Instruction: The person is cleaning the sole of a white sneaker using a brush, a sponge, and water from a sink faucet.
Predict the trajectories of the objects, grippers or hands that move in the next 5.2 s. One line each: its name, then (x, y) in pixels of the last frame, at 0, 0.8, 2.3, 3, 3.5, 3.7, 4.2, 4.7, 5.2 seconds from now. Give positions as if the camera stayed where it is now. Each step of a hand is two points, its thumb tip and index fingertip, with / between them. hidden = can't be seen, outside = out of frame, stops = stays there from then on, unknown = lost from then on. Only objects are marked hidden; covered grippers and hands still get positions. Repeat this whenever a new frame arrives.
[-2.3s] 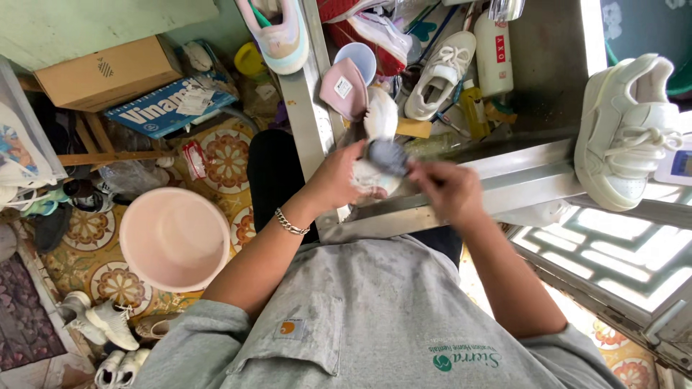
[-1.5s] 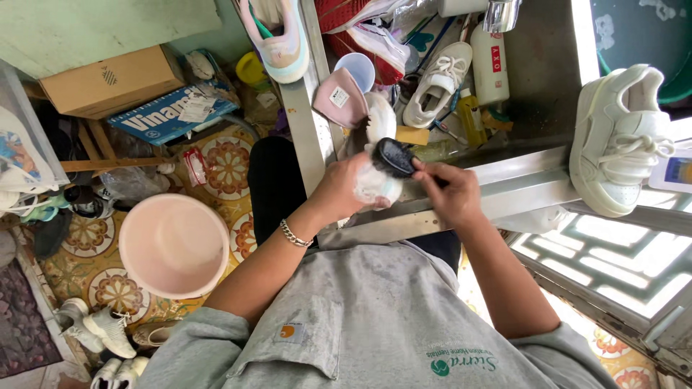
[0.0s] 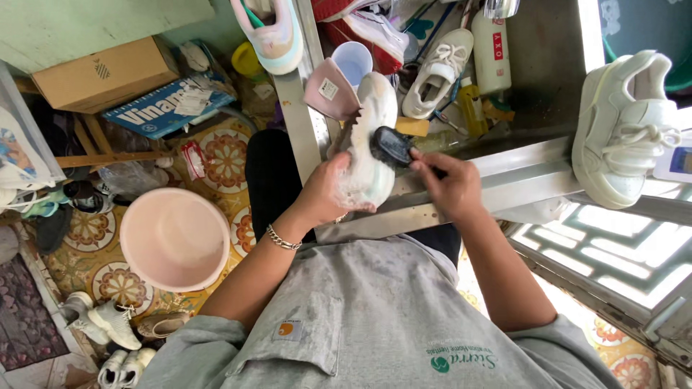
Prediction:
white sneaker with pink tongue: (368, 143) (369, 138) (426, 154) (437, 153) (426, 163) (420, 160) (411, 152) (419, 136) (395, 122)
black scrub brush: (394, 148) (369, 190) (467, 124) (485, 122) (471, 168) (463, 171) (445, 191) (459, 121) (466, 107)
left hand: (372, 208)/(357, 172) (373, 204)/(357, 176) (425, 160)/(410, 109) (448, 166)/(436, 135) (410, 178)/(427, 164) (432, 194)/(427, 175) (436, 201)/(426, 195) (423, 214)/(422, 209) (381, 140)/(407, 140)
right hand: (406, 173)/(406, 174) (393, 194)/(395, 191) (473, 167)/(490, 147) (486, 165)/(491, 160) (484, 190)/(494, 176) (474, 197)/(478, 185) (462, 208)/(468, 203) (423, 165)/(433, 168) (438, 151)/(444, 143)

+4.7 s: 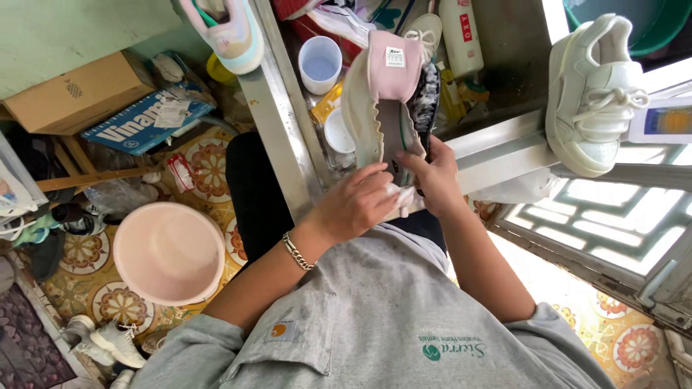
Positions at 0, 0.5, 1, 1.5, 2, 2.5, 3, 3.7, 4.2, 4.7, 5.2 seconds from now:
white sneaker with pink tongue: (387, 121) (359, 109) (383, 106) (380, 100) (379, 94) (382, 110) (377, 87) (383, 68) (361, 95) (351, 140) (372, 154)
black scrub brush: (427, 103) (430, 88) (417, 132) (399, 174) (395, 130) (409, 122) (386, 158) (453, 91) (442, 95) (431, 99) (419, 103)
yellow sponge block: (395, 115) (395, 115) (395, 115) (395, 115) (395, 115) (395, 115) (395, 115) (395, 115) (409, 101) (426, 84) (377, 176)
left hand: (398, 199)/(396, 194) (346, 128)/(375, 126) (372, 136)/(370, 122) (379, 125)/(371, 107) (375, 121)/(369, 109) (369, 127)/(369, 113) (377, 118)/(367, 95) (371, 125)/(361, 91) (348, 147)/(333, 135) (349, 179)/(339, 165) (369, 204)/(351, 169)
right hand: (396, 151)/(407, 153) (408, 134)/(413, 126) (435, 152)/(433, 147) (418, 188)/(414, 179) (408, 145)/(402, 153) (421, 149)/(411, 130) (400, 156)/(390, 158) (459, 109)/(461, 100) (412, 94)/(416, 88) (416, 100)/(423, 79) (368, 190)/(370, 169)

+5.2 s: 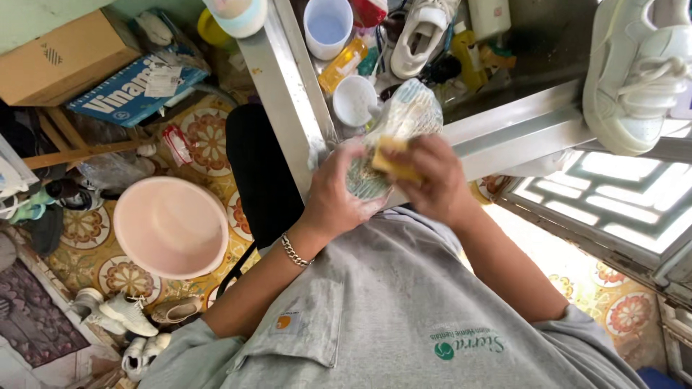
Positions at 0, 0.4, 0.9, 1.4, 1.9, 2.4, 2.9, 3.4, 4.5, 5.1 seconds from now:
white sneaker with pink tongue: (394, 135) (396, 134) (390, 138) (386, 139) (388, 134) (387, 136) (386, 142) (380, 152) (392, 140) (373, 168)
yellow sponge block: (397, 159) (384, 174) (390, 165) (387, 158) (353, 177) (319, 198) (330, 174) (356, 140) (387, 181) (426, 166)
left hand: (389, 190)/(370, 152) (389, 187)/(361, 136) (386, 186)/(358, 137) (384, 188)/(357, 136) (380, 191)/(356, 139) (374, 195)/(352, 145) (380, 192)/(352, 147) (380, 196)/(354, 146) (387, 192)/(370, 136) (361, 217)/(359, 193)
right hand: (387, 174)/(390, 151) (387, 177)/(385, 165) (388, 182)/(390, 170) (390, 182)/(384, 170) (376, 185)/(371, 177) (356, 190)/(348, 184) (351, 189)/(345, 171) (369, 162)/(364, 150) (394, 192)/(390, 184) (416, 177)/(418, 167)

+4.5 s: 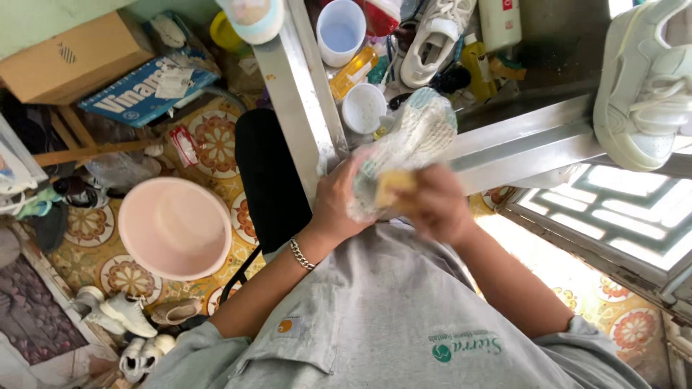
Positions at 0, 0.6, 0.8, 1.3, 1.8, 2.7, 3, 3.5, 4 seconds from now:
white sneaker with pink tongue: (402, 149) (382, 176) (371, 181) (373, 184) (369, 186) (374, 179) (372, 176) (370, 168) (370, 151)
yellow sponge block: (397, 189) (425, 182) (429, 169) (430, 121) (397, 156) (411, 176) (416, 183) (420, 169) (433, 103)
left hand: (396, 200)/(380, 144) (369, 224)/(368, 200) (352, 232)/(350, 205) (353, 238)/(355, 212) (356, 239)/(360, 208) (361, 230)/(358, 202) (353, 224)/(349, 198) (360, 217)/(351, 191) (366, 195)/(352, 172)
right hand: (401, 200)/(398, 192) (424, 186)/(426, 176) (419, 180)/(426, 169) (415, 145)/(418, 133) (401, 160)/(406, 149) (414, 179)/(418, 170) (419, 186)/(422, 175) (408, 180)/(413, 169) (421, 126)/(422, 113)

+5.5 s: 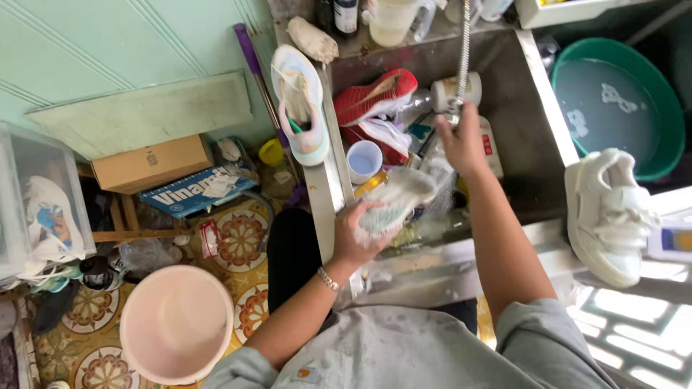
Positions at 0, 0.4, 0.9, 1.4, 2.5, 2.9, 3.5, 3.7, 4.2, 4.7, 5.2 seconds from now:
white sneaker with pink tongue: (395, 200) (414, 202) (444, 181) (461, 160) (445, 170) (438, 177) (442, 173) (443, 174) (436, 175) (428, 173) (454, 161)
left hand: (401, 227)/(384, 204) (420, 215)/(403, 195) (415, 178)/(409, 172) (414, 160)/(413, 158) (439, 158)/(431, 174) (438, 157)/(424, 175) (441, 151)/(433, 170) (437, 150)/(427, 164) (437, 147)/(430, 156) (418, 154)/(423, 150) (429, 168)/(416, 160)
right hand: (440, 120)/(455, 103) (457, 177)/(469, 182) (455, 150)/(483, 163) (481, 136)/(515, 148) (447, 149)/(482, 144) (450, 168)/(472, 156) (449, 156)/(449, 159) (447, 157)/(449, 157) (440, 150)/(441, 157) (452, 154)/(439, 155) (473, 142)/(466, 153)

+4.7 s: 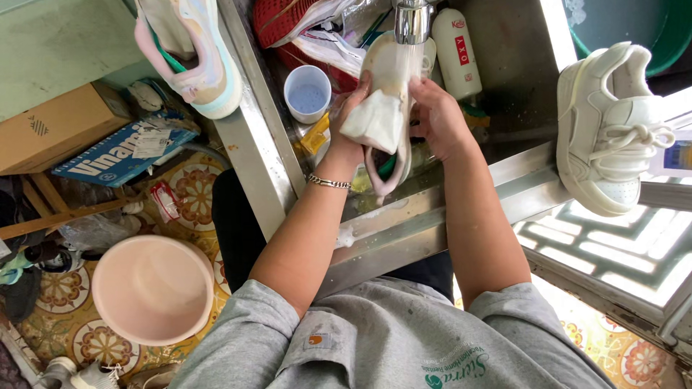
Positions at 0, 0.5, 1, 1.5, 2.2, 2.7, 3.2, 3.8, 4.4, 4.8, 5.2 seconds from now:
white sneaker with pink tongue: (386, 110) (417, 90) (411, 89) (434, 74) (425, 77) (453, 65) (432, 70) (428, 76) (411, 79) (421, 74) (419, 68)
left hand: (370, 84)/(377, 77) (387, 103)/(369, 92) (396, 88)/(399, 89) (421, 105)/(395, 91) (415, 90)/(387, 108) (409, 88)/(405, 88) (401, 70)/(384, 112) (361, 63)/(374, 66) (406, 86)/(402, 66) (399, 117)/(390, 52) (380, 87)/(386, 57)
right hand: (413, 82)/(398, 83) (440, 60)/(432, 76) (422, 70)/(427, 51) (444, 55)/(441, 44) (437, 62)/(424, 64) (465, 54)/(501, 51) (451, 57)/(468, 53) (458, 51)/(429, 54) (416, 63)/(416, 60) (418, 71)/(426, 55) (416, 73)/(433, 49)

